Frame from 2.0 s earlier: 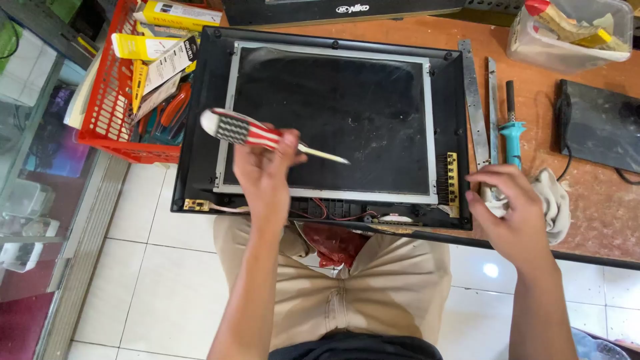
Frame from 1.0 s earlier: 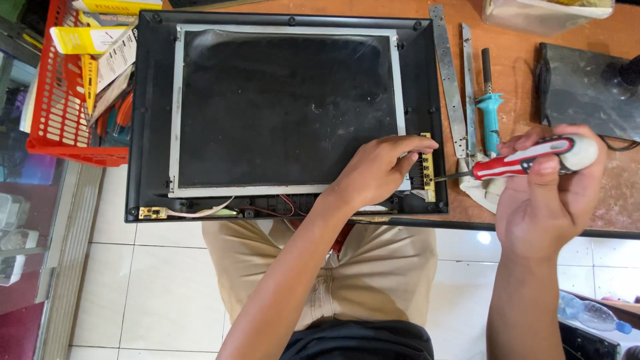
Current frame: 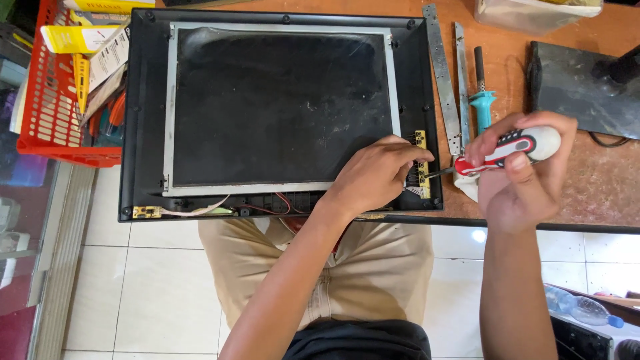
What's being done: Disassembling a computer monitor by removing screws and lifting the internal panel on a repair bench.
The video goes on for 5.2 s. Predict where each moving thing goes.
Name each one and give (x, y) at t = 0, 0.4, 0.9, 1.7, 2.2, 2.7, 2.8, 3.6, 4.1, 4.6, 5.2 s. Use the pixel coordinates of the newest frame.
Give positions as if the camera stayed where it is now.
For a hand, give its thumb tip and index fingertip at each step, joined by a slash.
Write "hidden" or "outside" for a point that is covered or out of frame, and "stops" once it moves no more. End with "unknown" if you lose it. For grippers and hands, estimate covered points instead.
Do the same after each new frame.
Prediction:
stars-and-stripes screwdriver: (488, 158) (466, 145) (486, 144) (485, 153) (486, 146) (486, 144) (487, 144) (485, 155) (484, 153) (483, 154) (421, 125)
left hand: (402, 166)/(431, 158) (404, 163)/(431, 158) (412, 172)/(435, 165) (409, 172)/(437, 168) (414, 171)/(434, 167) (417, 173)/(433, 168) (417, 174)/(434, 168) (446, 176)/(455, 172) (458, 173)/(459, 163) (455, 174)/(463, 164) (441, 153)/(430, 138)
right hand: (513, 155)/(523, 128) (492, 103)/(476, 102) (550, 117)/(548, 105) (504, 137)/(541, 124) (526, 136)/(553, 106) (514, 126)/(548, 109) (527, 136)/(557, 99) (511, 137)/(549, 94) (524, 142)/(543, 118) (524, 149)/(533, 123) (451, 169)/(450, 158)

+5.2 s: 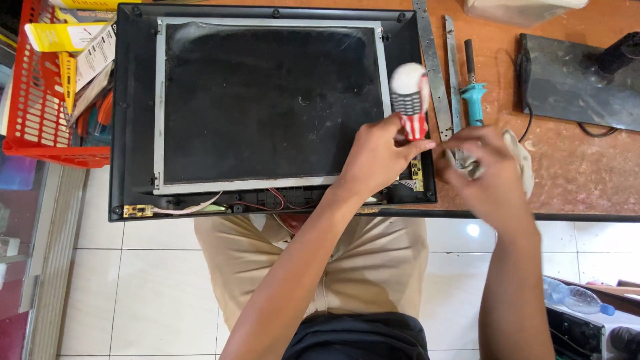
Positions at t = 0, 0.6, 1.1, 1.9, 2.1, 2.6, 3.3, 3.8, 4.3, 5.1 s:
stars-and-stripes screwdriver: (412, 118) (389, 108) (387, 109) (463, 88) (465, 90) (461, 85) (460, 87) (466, 89) (462, 91) (454, 92)
left hand: (432, 145)/(421, 131) (410, 131)/(398, 117) (407, 131)/(394, 116) (448, 116)/(448, 102) (448, 118)/(449, 103) (440, 119)/(446, 112) (430, 124)/(436, 122) (435, 123)/(433, 119) (437, 126)/(432, 120) (439, 127)/(432, 112)
right hand: (442, 161)/(441, 150) (424, 175)/(425, 170) (424, 176)/(425, 174) (453, 91)/(529, 26) (458, 90)/(526, 33) (455, 91)/(505, 32) (481, 56)/(495, 26) (479, 56)/(517, 37) (484, 65)/(514, 31) (461, 68)/(491, 39)

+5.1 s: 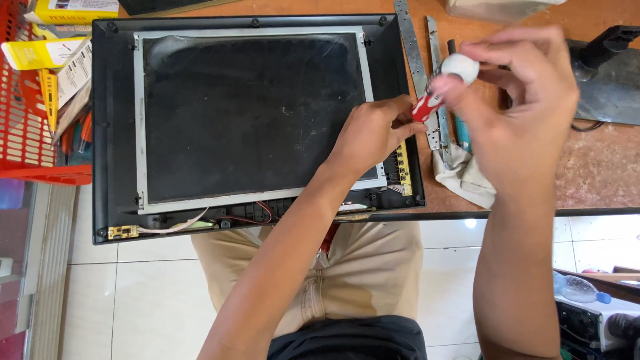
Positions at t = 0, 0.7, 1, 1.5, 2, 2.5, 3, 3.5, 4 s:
stars-and-stripes screwdriver: (431, 99) (432, 97) (431, 94) (435, 94) (426, 96) (431, 91) (420, 96) (420, 90) (428, 94)
left hand: (423, 129)/(416, 115) (424, 127)/(413, 114) (420, 123)/(424, 107) (431, 127)/(425, 88) (430, 125)/(410, 104) (435, 119)/(416, 104) (436, 118)/(409, 96) (424, 114)/(414, 92) (434, 122)/(415, 97)
right hand: (436, 75)/(465, 45) (424, 68)/(459, 46) (438, 68)/(460, 40) (460, 62)/(470, 40) (449, 80)/(445, 53) (429, 60)/(452, 36) (424, 74)/(427, 48) (439, 58)/(437, 30) (414, 67)/(437, 48)

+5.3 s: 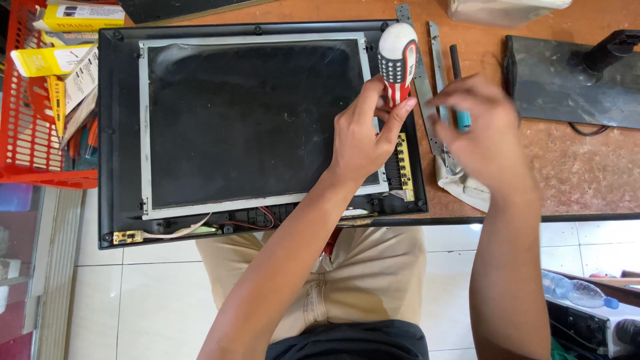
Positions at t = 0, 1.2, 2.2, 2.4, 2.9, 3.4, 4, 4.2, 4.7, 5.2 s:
stars-and-stripes screwdriver: (397, 87) (396, 83) (420, 93) (424, 96) (429, 97) (437, 96) (441, 94) (444, 98) (438, 98) (435, 103)
left hand: (411, 106)/(393, 87) (414, 102)/(393, 76) (424, 119)/(414, 89) (430, 124)/(420, 91) (421, 124)/(420, 96) (427, 125)/(425, 95) (429, 126)/(426, 95) (433, 128)/(424, 100) (429, 129)/(423, 105) (430, 130)/(409, 105)
right hand: (432, 118)/(425, 105) (400, 147)/(411, 142) (426, 93)/(463, 27) (419, 77)/(438, 43) (436, 62)/(448, 45) (462, 56)/(463, 43) (463, 63)/(466, 40) (458, 59)/(480, 41) (468, 64)/(473, 44) (418, 92)/(450, 40)

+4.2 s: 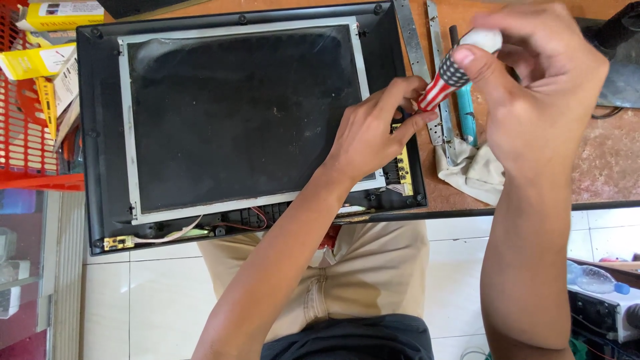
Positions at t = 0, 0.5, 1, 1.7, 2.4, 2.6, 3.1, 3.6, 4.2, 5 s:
stars-and-stripes screwdriver: (440, 86) (433, 87) (430, 93) (477, 101) (469, 142) (473, 143) (468, 140) (463, 148) (439, 132) (446, 137)
left hand: (431, 118)/(421, 88) (427, 120)/(419, 94) (428, 120)/(405, 94) (420, 131)/(424, 106) (392, 136)/(415, 143) (394, 136)/(413, 144) (393, 136)/(413, 143) (392, 137)/(413, 145) (409, 141)/(439, 138) (449, 160)/(433, 129)
right hand: (455, 43)/(479, 21) (466, 49)/(471, 26) (411, 81)/(445, 22) (477, 92)/(517, 36) (472, 142)/(508, 97) (477, 140)/(517, 97) (469, 137)/(508, 93) (467, 148)/(502, 105) (451, 135)/(458, 88) (450, 128)/(479, 87)

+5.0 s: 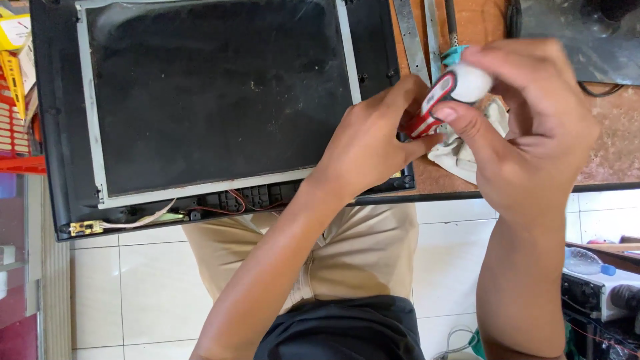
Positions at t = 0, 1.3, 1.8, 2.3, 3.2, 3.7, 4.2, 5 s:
stars-and-stripes screwdriver: (432, 113) (414, 111) (371, 100) (338, 99) (331, 102) (325, 103) stops
left hand: (438, 140)/(421, 106) (410, 136)/(401, 112) (400, 122)/(381, 96) (372, 118)/(355, 102) (362, 122)/(345, 90) (357, 119)/(342, 94) (351, 117)/(338, 99) (353, 121)/(337, 101)
right hand: (437, 103)/(470, 55) (412, 118)/(422, 47) (401, 154)/(398, 144) (402, 152)/(398, 147) (398, 157)/(400, 150) (405, 151)/(405, 159) (401, 155)/(397, 151) (402, 151)/(401, 152)

